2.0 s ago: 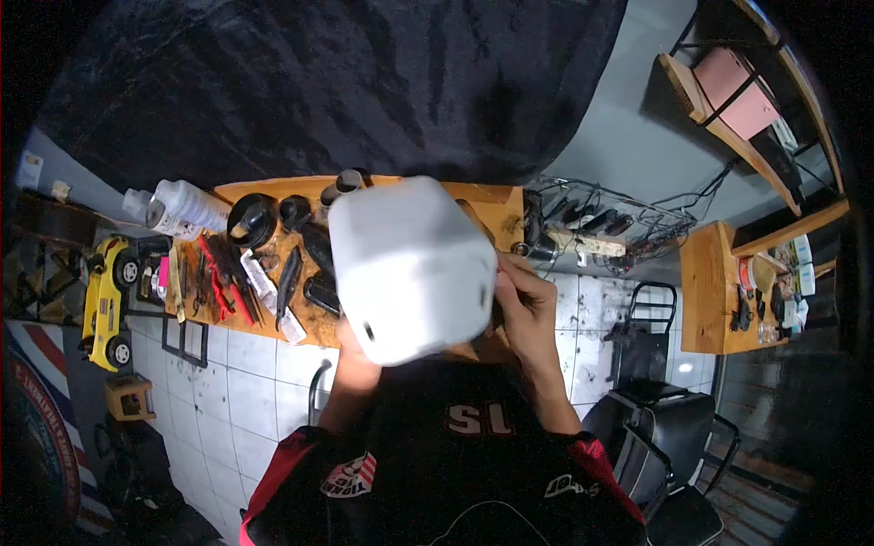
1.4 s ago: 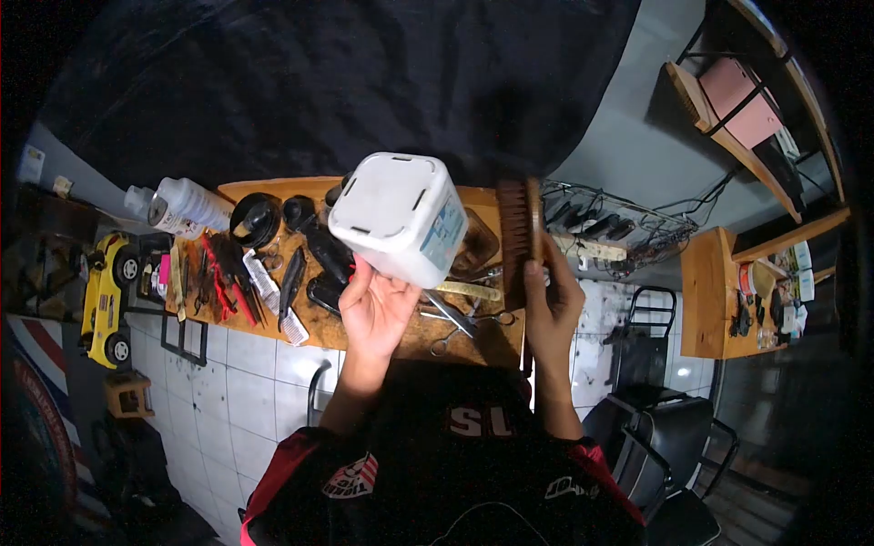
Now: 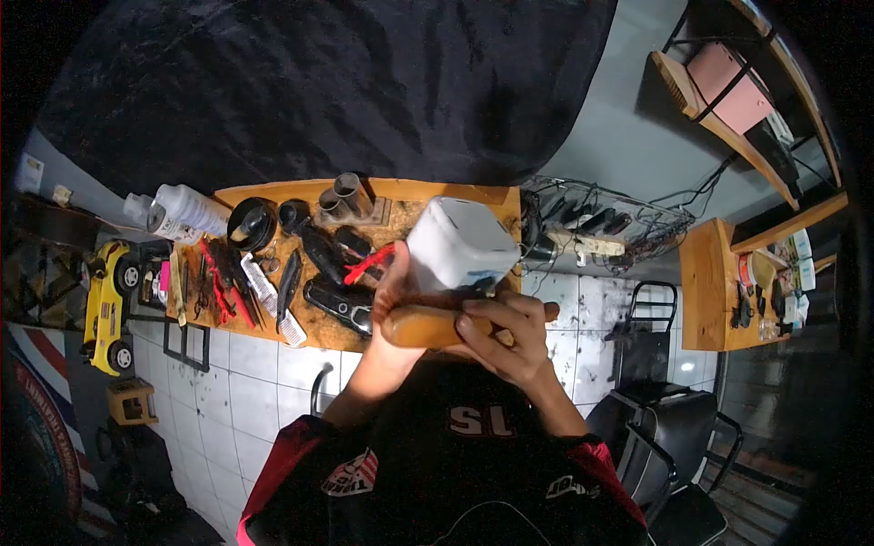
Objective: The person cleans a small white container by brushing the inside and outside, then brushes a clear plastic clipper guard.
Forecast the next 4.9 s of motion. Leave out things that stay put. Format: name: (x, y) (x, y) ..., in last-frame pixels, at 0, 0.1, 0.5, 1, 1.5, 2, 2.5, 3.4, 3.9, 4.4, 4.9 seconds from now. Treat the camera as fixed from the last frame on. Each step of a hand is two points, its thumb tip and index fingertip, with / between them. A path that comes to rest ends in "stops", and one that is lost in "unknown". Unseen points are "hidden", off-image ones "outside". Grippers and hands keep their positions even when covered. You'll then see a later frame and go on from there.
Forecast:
white square plastic container: (459, 248) (458, 247) (409, 269) (433, 320) (431, 301) (419, 284) (432, 296) (422, 330) (412, 334) (406, 279) (460, 223)
wooden bristle brush: (451, 325) (470, 287) (470, 303) (486, 268) (477, 256) (504, 237) (511, 264) (515, 275) (456, 257) (470, 256) (553, 265)
clear slotted plastic guard: (457, 231) (457, 231) (457, 231) (457, 231) (457, 231) (457, 231) (457, 231) (457, 231) (457, 231) (468, 213) (527, 222)
left hand: (397, 241)/(447, 229) (382, 247)/(427, 229) (388, 266)/(419, 246) (378, 254)/(397, 282) (381, 277)/(380, 299) (343, 247)/(384, 247) (380, 252)/(420, 249) (392, 381)/(402, 275) (376, 381)/(396, 286) (404, 330)/(368, 236) (455, 260)/(438, 198)
right hand: (455, 349)/(464, 321) (477, 314)/(496, 287) (469, 351)/(499, 305) (504, 298)/(513, 261) (492, 287)/(502, 250) (504, 273)/(526, 236) (483, 293)/(486, 263) (501, 304)/(520, 280) (452, 283)/(491, 239) (473, 282)/(503, 243) (531, 288)/(574, 254)

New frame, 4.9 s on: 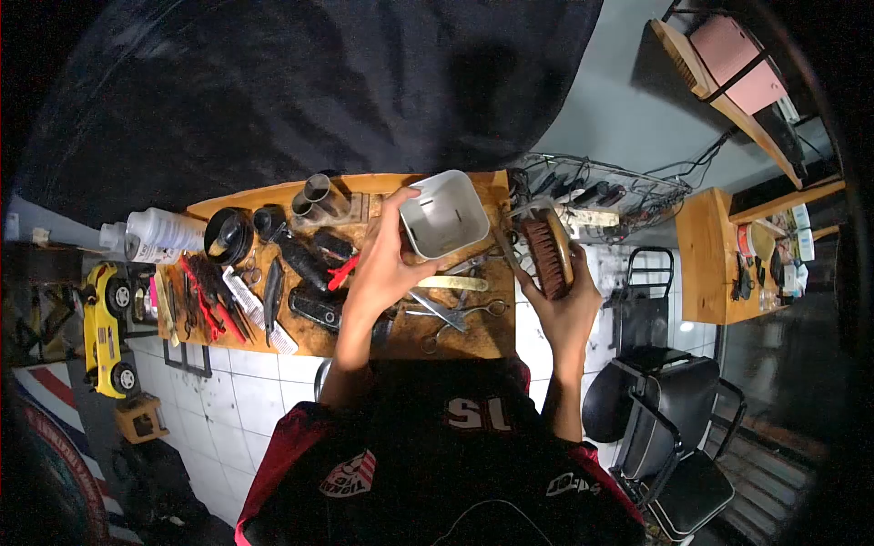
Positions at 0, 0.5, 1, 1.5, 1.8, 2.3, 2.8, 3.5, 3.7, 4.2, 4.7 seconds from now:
wooden bristle brush: (548, 255) (560, 271) (472, 336) (431, 324) (442, 302) (440, 303) (443, 311) (433, 316) (448, 321) (445, 302) (439, 296)
clear slotted plastic guard: (519, 239) (523, 261) (384, 370) (358, 376) (345, 358) (351, 336) (361, 327) (359, 316) (359, 308) (375, 319) (379, 325)
left hand: (441, 258)/(416, 193) (430, 244)/(425, 197) (420, 386)/(381, 260) (411, 359)/(368, 295) (413, 359)/(352, 292) (418, 359)/(359, 285) (404, 372)/(362, 269) (376, 355)/(355, 249) (379, 342)/(356, 249) (375, 343)/(389, 261) (378, 324)/(407, 282)
right hand: (525, 280)/(570, 242) (530, 292)/(574, 256) (452, 373)/(466, 314) (459, 358)/(459, 318) (450, 334)/(463, 295) (454, 341)/(466, 298) (454, 350)/(465, 301) (445, 348)/(450, 303) (464, 349)/(466, 300) (456, 338)/(461, 293) (455, 328)/(457, 285)

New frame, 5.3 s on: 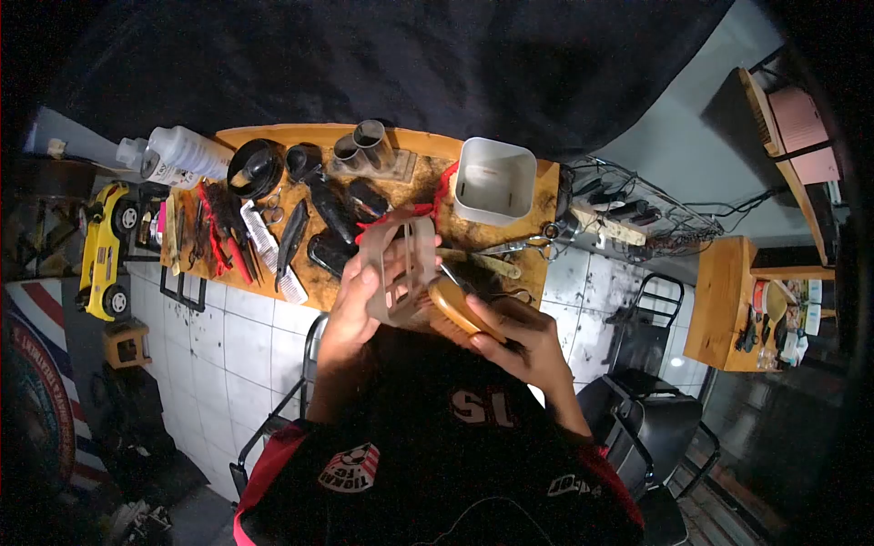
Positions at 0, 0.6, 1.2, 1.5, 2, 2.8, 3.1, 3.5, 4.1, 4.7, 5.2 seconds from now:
wooden bristle brush: (462, 314) (488, 280) (459, 305) (486, 283) (481, 295) (473, 297) (452, 293) (442, 295) (457, 313) (464, 283) (483, 270)
clear slotted plastic guard: (400, 269) (435, 284) (420, 276) (434, 293) (440, 284) (416, 280) (394, 275) (410, 279) (399, 270) (426, 283) (437, 282)
left hand: (379, 269)/(415, 220) (447, 343)/(431, 223) (443, 334)/(413, 230) (447, 344)/(433, 242) (453, 337)/(424, 227) (433, 336)/(405, 221) (375, 305)/(407, 212) (371, 272)/(427, 220) (351, 244)/(408, 214) (408, 263)/(443, 227) (412, 250)/(452, 223)
right hand: (475, 336)/(477, 290) (504, 298)/(505, 265) (479, 323)/(474, 290) (499, 303)/(498, 272) (493, 318)/(495, 277) (488, 326)/(489, 282) (467, 331)/(467, 285) (460, 336)/(457, 289) (476, 333)/(470, 293) (480, 315)/(489, 270) (489, 298)/(502, 254)

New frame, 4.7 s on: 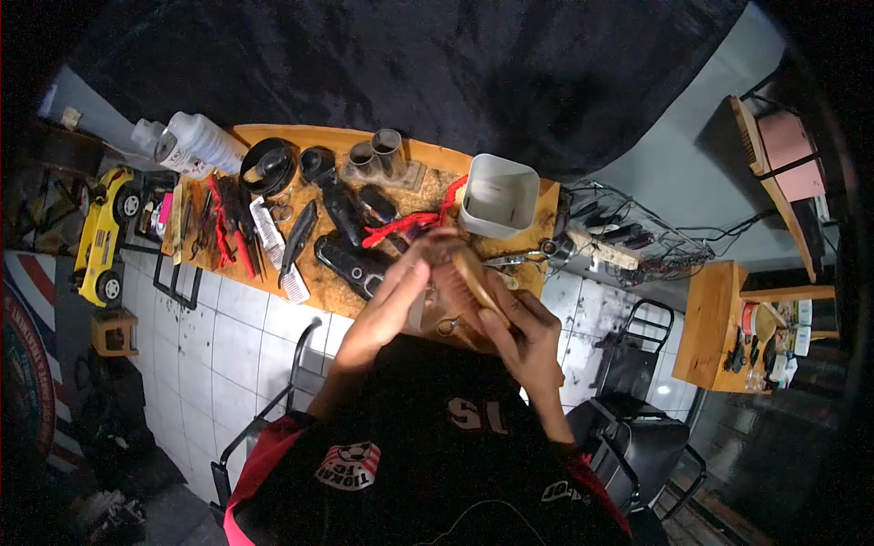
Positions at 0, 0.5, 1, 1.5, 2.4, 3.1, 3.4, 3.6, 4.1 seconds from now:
wooden bristle brush: (468, 287) (486, 275) (468, 269) (472, 264) (468, 279) (456, 288) (470, 292) (448, 293) (460, 267)
clear slotted plastic guard: (433, 283) (444, 282) (435, 281) (438, 269) (415, 260) (452, 261) (426, 265) (446, 265) (438, 274)
left hand: (420, 260)/(451, 233) (424, 248)/(460, 229) (402, 266)/(439, 219) (443, 299)/(444, 220) (361, 259)/(412, 203) (409, 248)/(460, 217) (370, 238)/(427, 212) (390, 241)/(449, 217) (404, 232)/(446, 221)
right hand: (481, 317)/(492, 275) (490, 303)/(505, 262) (472, 305)/(485, 259) (484, 280)/(489, 241) (483, 295)/(484, 261) (474, 317)/(475, 272) (486, 321)/(486, 280) (466, 322)/(466, 275) (464, 310)/(472, 264)

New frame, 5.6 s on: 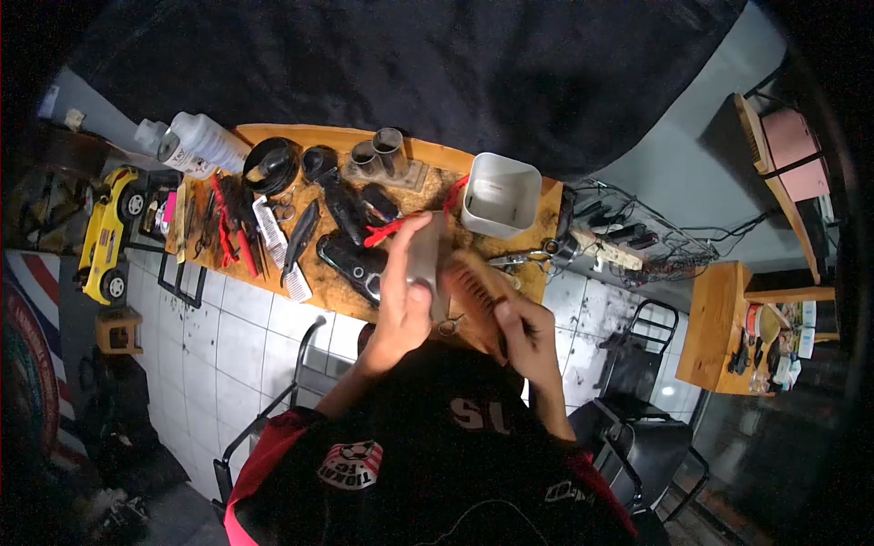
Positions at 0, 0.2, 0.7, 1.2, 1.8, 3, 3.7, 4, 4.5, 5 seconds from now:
wooden bristle brush: (479, 298) (496, 296) (491, 305) (473, 300) (445, 311) (463, 311) (471, 271) (440, 304) (453, 281) (451, 289)
clear slotted plastic guard: (429, 265) (464, 274) (450, 263) (432, 251) (424, 255) (420, 256) (419, 257) (423, 257) (410, 252) (405, 248)
left hand: (418, 290)/(422, 219) (490, 326)/(471, 245) (487, 323)/(455, 248) (464, 302)/(437, 228) (377, 239)/(423, 207) (385, 270)/(404, 218) (363, 232)/(410, 208) (375, 217)/(425, 214) (362, 222)/(410, 205) (388, 268)/(397, 216)
right hand: (494, 305)/(486, 276) (504, 285)/(495, 259) (502, 293)/(488, 267) (481, 310)/(475, 276) (461, 344)/(456, 296) (482, 321)/(473, 287) (489, 286)/(490, 251) (459, 332)/(448, 292) (463, 313)/(460, 272) (463, 315)/(458, 277)

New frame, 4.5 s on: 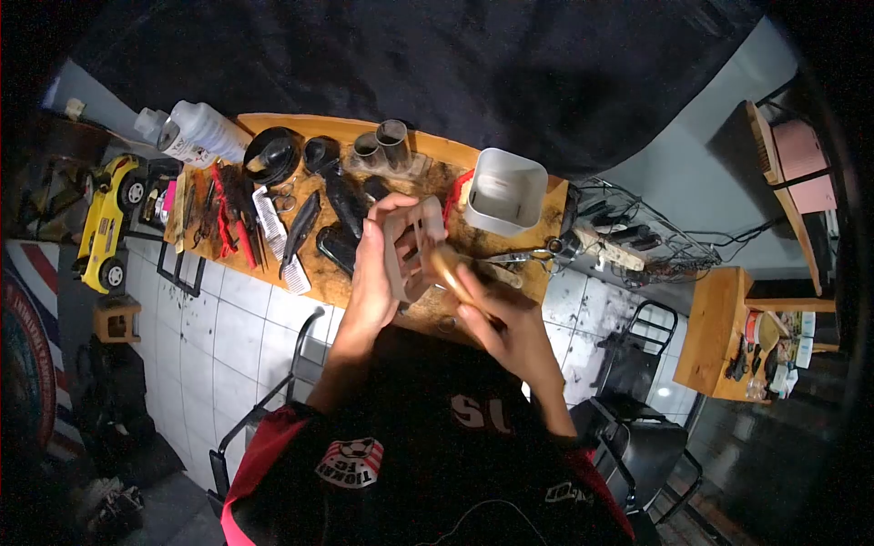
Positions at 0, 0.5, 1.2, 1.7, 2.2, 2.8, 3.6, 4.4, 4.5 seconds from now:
wooden bristle brush: (455, 278) (452, 287) (479, 298) (462, 286) (464, 267) (459, 313) (506, 267) (488, 258) (489, 262)
clear slotted plastic guard: (412, 248) (408, 244) (430, 249) (423, 248) (437, 267) (443, 250) (431, 271) (425, 276) (410, 275)
left hand: (364, 217)/(413, 200) (389, 265)/(399, 210) (471, 298)/(420, 222) (371, 227)/(415, 203) (404, 238)/(438, 218) (433, 269)/(443, 218) (416, 286)/(434, 231) (389, 287)/(431, 253) (360, 287)/(431, 244)
right hand: (464, 312)/(462, 270) (464, 313)/(460, 274) (493, 289)/(479, 261) (480, 322)/(483, 277) (469, 301)/(474, 263) (476, 346)/(486, 300) (510, 293)/(526, 251) (500, 281)/(506, 245) (507, 277)/(511, 242)

